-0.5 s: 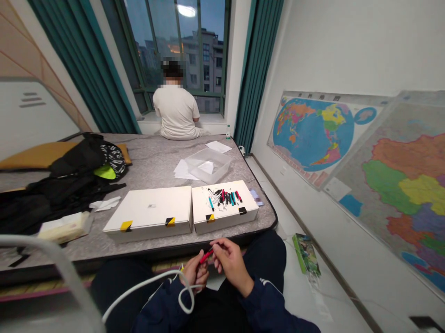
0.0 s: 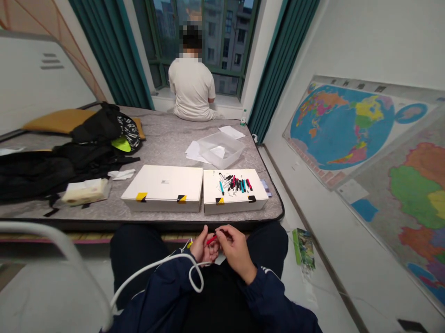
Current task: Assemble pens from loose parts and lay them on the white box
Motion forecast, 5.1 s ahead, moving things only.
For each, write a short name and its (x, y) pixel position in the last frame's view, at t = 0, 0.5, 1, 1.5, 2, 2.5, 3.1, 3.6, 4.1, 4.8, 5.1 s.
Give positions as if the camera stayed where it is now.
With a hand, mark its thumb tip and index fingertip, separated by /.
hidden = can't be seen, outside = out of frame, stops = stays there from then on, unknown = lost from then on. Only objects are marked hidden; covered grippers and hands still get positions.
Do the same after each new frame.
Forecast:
red pen barrel: (212, 240) (229, 226) (233, 197) (237, 182) (230, 185) (234, 188) (230, 184) (230, 185) (229, 183) (215, 196) (209, 220)
left hand: (209, 224)/(216, 241) (212, 234)/(213, 236) (215, 244)/(213, 236) (217, 233)/(218, 228) (212, 187)/(210, 176) unknown
right hand: (218, 232)/(215, 232) (231, 220)/(229, 219) (240, 197)/(240, 196) (236, 185)/(233, 180) (237, 191)/(232, 185) (244, 197)/(240, 194) (245, 184)/(242, 184) (233, 184)/(235, 185) (233, 186)/(234, 186) (214, 201)/(214, 201) (222, 212)/(221, 212)

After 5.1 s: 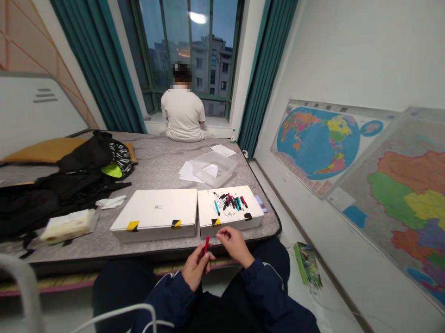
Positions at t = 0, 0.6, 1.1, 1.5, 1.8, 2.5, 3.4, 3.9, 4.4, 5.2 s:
red pen barrel: (207, 245) (218, 268) (214, 270) (209, 265) (207, 265) (201, 263) (187, 214) (198, 213) (197, 221) (189, 230)
black pen grip section: hidden hidden hidden hidden hidden hidden hidden (222, 209) (211, 217) (200, 224)
left hand: (211, 253)/(213, 245) (223, 272)/(224, 273) (219, 277)/(218, 280) (222, 268)/(220, 276) (215, 260)/(222, 277) (209, 258)/(215, 270) (197, 209)/(200, 215) (206, 208)/(207, 205) (207, 218)/(208, 214) (198, 227)/(201, 223)
right hand: (219, 235)/(218, 235) (240, 219)/(238, 217) (235, 213)/(234, 212) (239, 205)/(237, 204) (235, 205)/(232, 204) (227, 206)/(225, 207) (226, 206)/(224, 206) (220, 211)/(222, 209) (205, 222)/(206, 220) (204, 222)/(203, 222)

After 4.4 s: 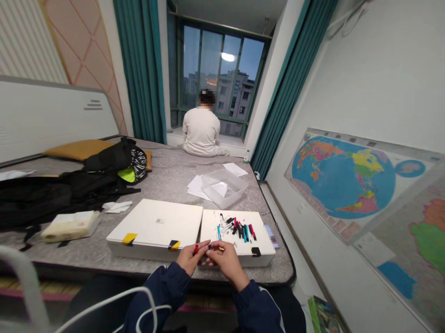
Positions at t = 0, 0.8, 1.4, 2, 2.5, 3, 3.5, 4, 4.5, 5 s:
red pen barrel: (197, 249) (186, 260) (192, 274) (193, 281) (195, 284) (195, 287) (194, 288) (190, 284) (191, 280) (193, 292)
black pen grip section: (214, 247) (200, 254) (208, 269) (211, 276) (212, 279) (213, 280) (212, 279) (210, 280) hidden hidden
left hand: (209, 247)/(211, 241) (198, 257)/(202, 253) (203, 269)/(209, 266) (206, 276)/(210, 274) (208, 280)/(212, 277) (209, 284)/(214, 281) (210, 285)/(211, 274) (211, 284)/(209, 273) (211, 275)/(211, 271) (212, 285)/(212, 281)
right hand: (206, 252)/(207, 249) (205, 253)/(204, 251) (213, 269)/(209, 269) (215, 276)/(210, 276) (217, 277)/(212, 282) (217, 280)/(214, 290) (216, 281)/(215, 290) (218, 279)/(213, 298) (214, 281)/(208, 302) (216, 291)/(209, 315)

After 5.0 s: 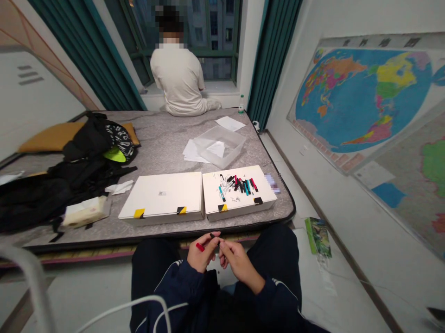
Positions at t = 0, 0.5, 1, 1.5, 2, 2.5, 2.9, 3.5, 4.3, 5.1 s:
red pen barrel: (202, 245) (198, 255) (186, 256) (200, 246) (199, 248) (201, 253) (201, 252) (207, 253) (201, 252) (202, 251)
black pen grip section: hidden hidden hidden (220, 236) (254, 202) hidden hidden hidden hidden hidden
thin white pen refill: hidden hidden hidden hidden hidden hidden (250, 195) (220, 233) (214, 240) (216, 239)
left hand: (218, 238)/(219, 233) (215, 245)/(217, 237) (201, 245)/(204, 236) (215, 238)/(218, 231) (214, 239)/(216, 233) (217, 247)/(220, 240) (218, 246)/(220, 239) (220, 246)/(225, 241) (215, 244)/(218, 236) (217, 244)/(220, 236)
right hand: (222, 242)/(220, 257) (218, 250)/(217, 263) (223, 246)/(222, 253) (221, 244)/(218, 248) (247, 204)/(247, 206) (246, 197)/(247, 197) (249, 197)/(249, 200) (228, 249)/(228, 245) (240, 202)/(242, 203) (245, 200)/(244, 200)

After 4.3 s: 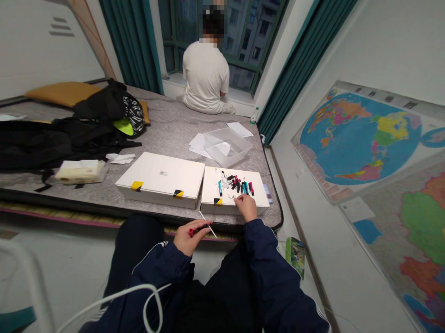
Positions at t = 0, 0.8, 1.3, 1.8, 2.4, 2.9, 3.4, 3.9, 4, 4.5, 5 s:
thin white pen refill: (208, 225) (210, 224) (210, 224) (211, 225) (211, 224) (211, 223) (210, 224) (211, 223) (212, 223) (219, 215) (223, 226)
small red pen part: hidden hidden hidden (247, 191) (248, 192) (230, 219) (226, 219) (222, 220) (220, 223) hidden hidden
right hand: (236, 199)/(237, 201) (240, 199)/(240, 200) (244, 196)/(244, 195) (246, 195)/(245, 195) (246, 196)/(244, 192) (227, 218)/(220, 217) (217, 229)/(211, 230) (223, 223)/(219, 220) (220, 228)/(218, 224) (233, 221)/(230, 219) (236, 232)/(230, 233)

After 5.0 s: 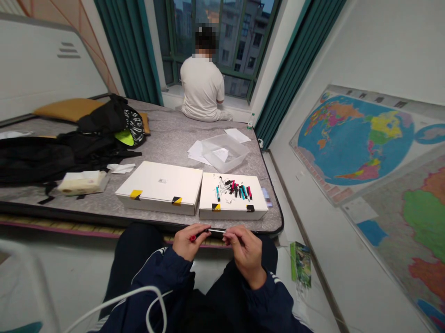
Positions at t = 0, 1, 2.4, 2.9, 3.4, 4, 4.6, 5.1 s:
thin white pen refill: (218, 230) (213, 233) (210, 225) (209, 229) (210, 229) (208, 228) (204, 227) (203, 228)
right hand: (231, 235)/(225, 236) (213, 233)/(210, 234) (248, 209)/(246, 208) (253, 197)/(251, 195) (249, 194)/(247, 192) (219, 199)/(222, 199) (222, 190)/(224, 194) (236, 196)/(233, 197)

